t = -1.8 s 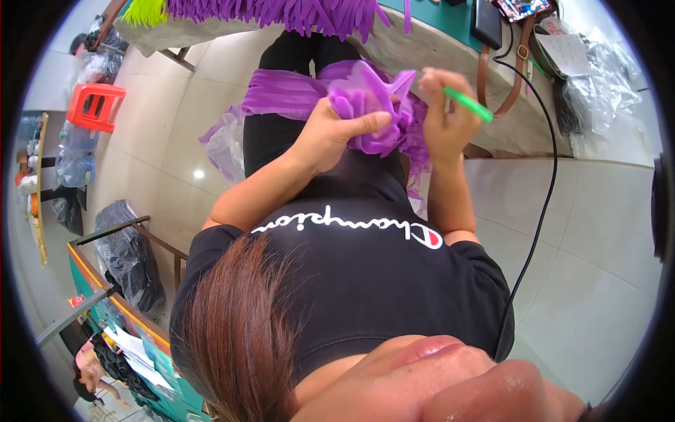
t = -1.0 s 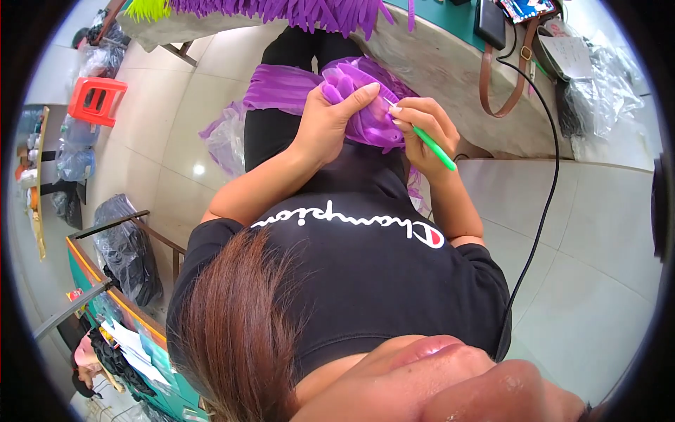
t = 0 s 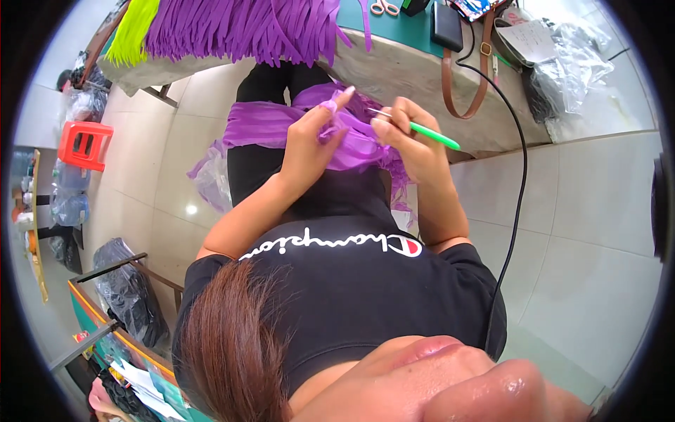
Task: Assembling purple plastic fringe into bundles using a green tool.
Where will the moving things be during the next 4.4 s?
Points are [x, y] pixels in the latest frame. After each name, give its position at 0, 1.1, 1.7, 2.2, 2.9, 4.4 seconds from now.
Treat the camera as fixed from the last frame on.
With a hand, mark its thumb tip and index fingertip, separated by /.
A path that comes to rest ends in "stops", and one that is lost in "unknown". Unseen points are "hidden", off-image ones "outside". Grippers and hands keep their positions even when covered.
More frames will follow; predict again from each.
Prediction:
green-handled pick tool: [425, 132] [491, 99] [372, 34] [408, 125] [397, 145] [395, 147]
bunched sheet of joined purple strips: [348, 135] [367, 144] [363, 146] [343, 141] [342, 139] [341, 147]
purple fabric strip with cutouts: hidden [411, 113] [343, 96] hidden hidden hidden
left hand: [349, 126]/[350, 106] [375, 147]/[379, 122] [376, 135]/[375, 124] [342, 111]/[351, 108] [340, 113]/[341, 109] [346, 122]/[345, 114]
right hand: [378, 126]/[405, 131] [473, 44]/[467, 54] [313, 12]/[335, 20] [366, 109]/[381, 112] [371, 109]/[385, 116] [358, 131]/[385, 134]

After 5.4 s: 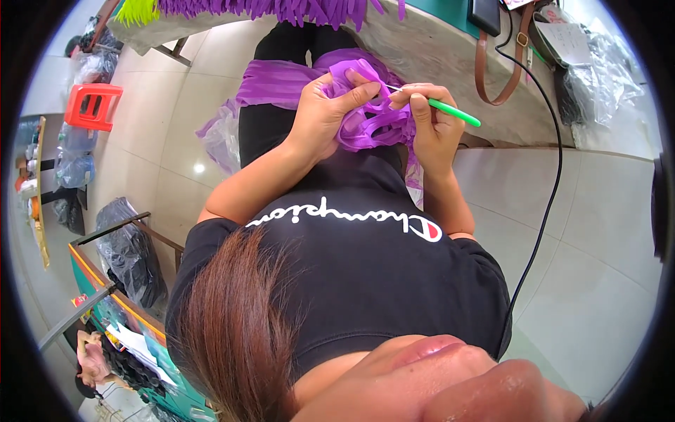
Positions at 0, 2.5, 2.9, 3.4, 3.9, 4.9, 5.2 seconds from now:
green-handled pick tool: [443, 108] hidden hidden hidden [429, 93] [456, 123] [450, 115]
bunched sheet of joined purple strips: [369, 111] [370, 105] [363, 121] [353, 110] [374, 89] [390, 141] [387, 126]
left hand: [374, 88]/[371, 81] [384, 134]/[386, 129] [389, 123]/[393, 133] [357, 87]/[370, 103] [327, 30]/[359, 41] [355, 79]/[407, 102] [377, 103]/[391, 92]

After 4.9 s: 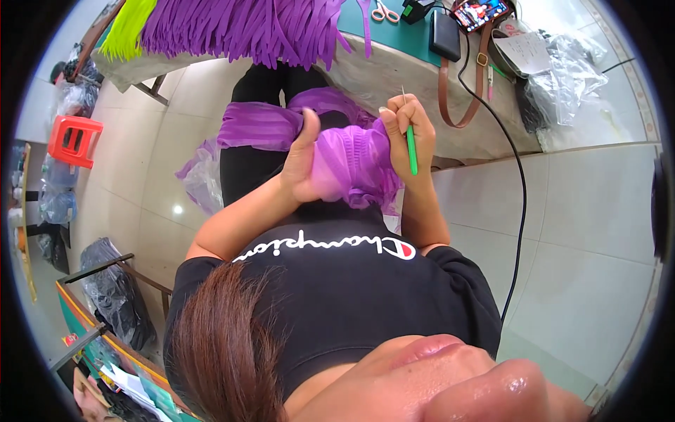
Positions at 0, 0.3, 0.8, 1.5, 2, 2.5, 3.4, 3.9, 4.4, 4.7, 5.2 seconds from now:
green-handled pick tool: [410, 139] [406, 133] [406, 135] [407, 142] [406, 129] [406, 127] [399, 125] [417, 88] [434, 84] [383, 159] [363, 145]
bunched sheet of joined purple strips: [353, 164] [349, 151] [348, 154] [352, 164] [352, 160] [334, 149] [330, 149] [339, 152] [335, 152] [329, 152] [327, 153]
left hand: [318, 111]/[366, 127] [339, 131]/[352, 120] [331, 137]/[348, 120] [360, 168]/[360, 161] [358, 162]/[362, 147] [338, 131]/[338, 121] [336, 130]/[336, 118] [346, 148]/[345, 139] [334, 128]/[337, 128] [326, 117]/[328, 118] [327, 120]/[329, 122]
right hand: [386, 110]/[408, 127] [392, 108]/[384, 122] [382, 111]/[371, 123] [362, 129]/[398, 130] [393, 105]/[394, 110] [376, 120]/[379, 121] [369, 119]/[372, 122] [391, 76]/[396, 75] [401, 87]/[400, 85] [351, 140]/[357, 132] [353, 142]/[353, 137]

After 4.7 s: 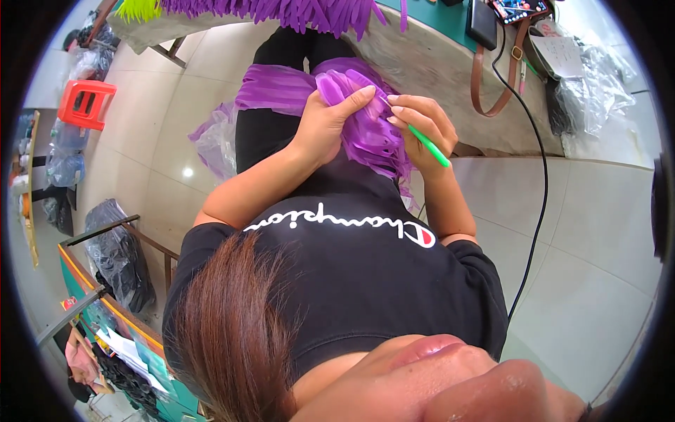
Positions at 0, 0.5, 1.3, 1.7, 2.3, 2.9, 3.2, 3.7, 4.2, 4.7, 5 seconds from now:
green-handled pick tool: [423, 139] [401, 122] [536, 163] [585, 148] [416, 56] [417, 60] outside outside [411, 116] [409, 124] [408, 123]
bunched sheet of joined purple strips: [367, 124] [364, 125] [378, 123] [382, 121] [381, 128] [368, 117] [364, 115] [353, 113] [356, 117] [353, 123] [353, 123]
purple fabric strip with cutouts: hidden hidden [447, 122] [477, 109] [366, 69] [357, 64] [357, 74] [351, 74] [353, 69] [346, 64] [348, 65]
small pink-handled scissors: outside outside outside outside outside outside [417, 10] [407, 49] [392, 104] [387, 111] [386, 111]
left hand: [367, 88]/[368, 89] [367, 92]/[368, 93] [354, 80]/[346, 59] [349, 71]/[354, 58] [390, 108]/[386, 100] [363, 86]/[364, 94] [365, 90]/[358, 102] [353, 88]/[356, 93] [353, 83]/[354, 82] stops
right hand: [391, 115]/[400, 108] [391, 117]/[393, 113] [530, 149]/[536, 148] [580, 118]/[585, 130] [353, 42]/[398, 48] [365, 56]/[399, 59] outside [421, 4]/[429, 5] [395, 121]/[395, 99] [394, 129]/[392, 108] [397, 128]/[392, 107]

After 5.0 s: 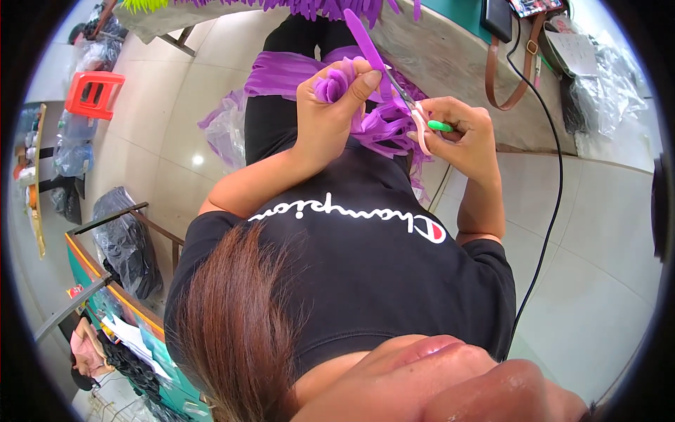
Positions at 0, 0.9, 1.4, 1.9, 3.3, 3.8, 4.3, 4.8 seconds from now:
green-handled pick tool: [437, 126] [441, 3] [435, 59] [422, 63] [457, 102] [454, 106] [424, 127] [504, 68]
bunched sheet of joined purple strips: [378, 124] [384, 116] [379, 113] [394, 115] [382, 110] [382, 110] [375, 105] [400, 131]
purple fabric strip with cutouts: [372, 57] [372, 64] [366, 57] [397, 82] hidden hidden hidden [439, 93]
small pink-handled scissors: [415, 112] [439, 27] [445, 1] stops
left hand: [375, 75]/[375, 73] [370, 74]/[370, 73] [352, 61]/[356, 62] [399, 91]/[403, 85] [384, 83]/[381, 80] [383, 80]/[380, 79] [381, 77]/[376, 74] [387, 166]/[394, 140]
right hand: [424, 130]/[419, 107] outside [420, 63]/[419, 55] [411, 74]/[407, 75] [435, 89]/[423, 84] [429, 92]/[421, 86] [400, 97]/[406, 91] [487, 49]/[484, 47]

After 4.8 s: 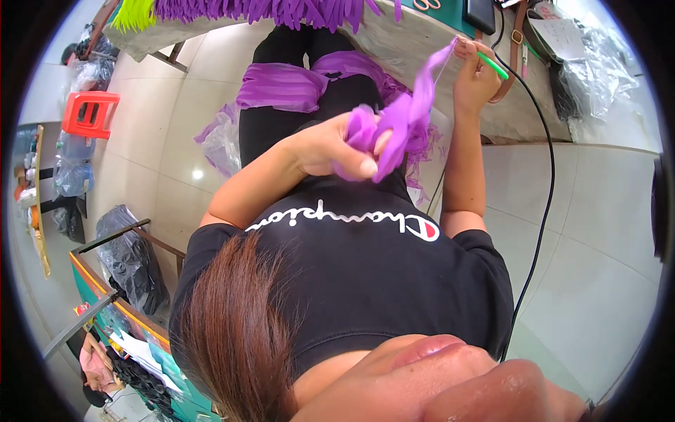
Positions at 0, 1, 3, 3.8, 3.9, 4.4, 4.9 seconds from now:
green-handled pick tool: [487, 61] [434, 108] hidden outside outside [445, 96] [465, 116]
bunched sheet of joined purple strips: [385, 135] [376, 143] [360, 111] [344, 96] [347, 95] [381, 104] [387, 120]
purple fabric strip with cutouts: [422, 93] [390, 134] hidden hidden hidden hidden hidden
left hand: [374, 171]/[380, 144] [387, 177]/[385, 152] [372, 123]/[373, 109] [337, 85]/[348, 77] [339, 82]/[351, 73] [366, 98]/[378, 76] [396, 113]/[399, 103]
right hand: [468, 43]/[465, 42] [415, 99]/[411, 101] unknown

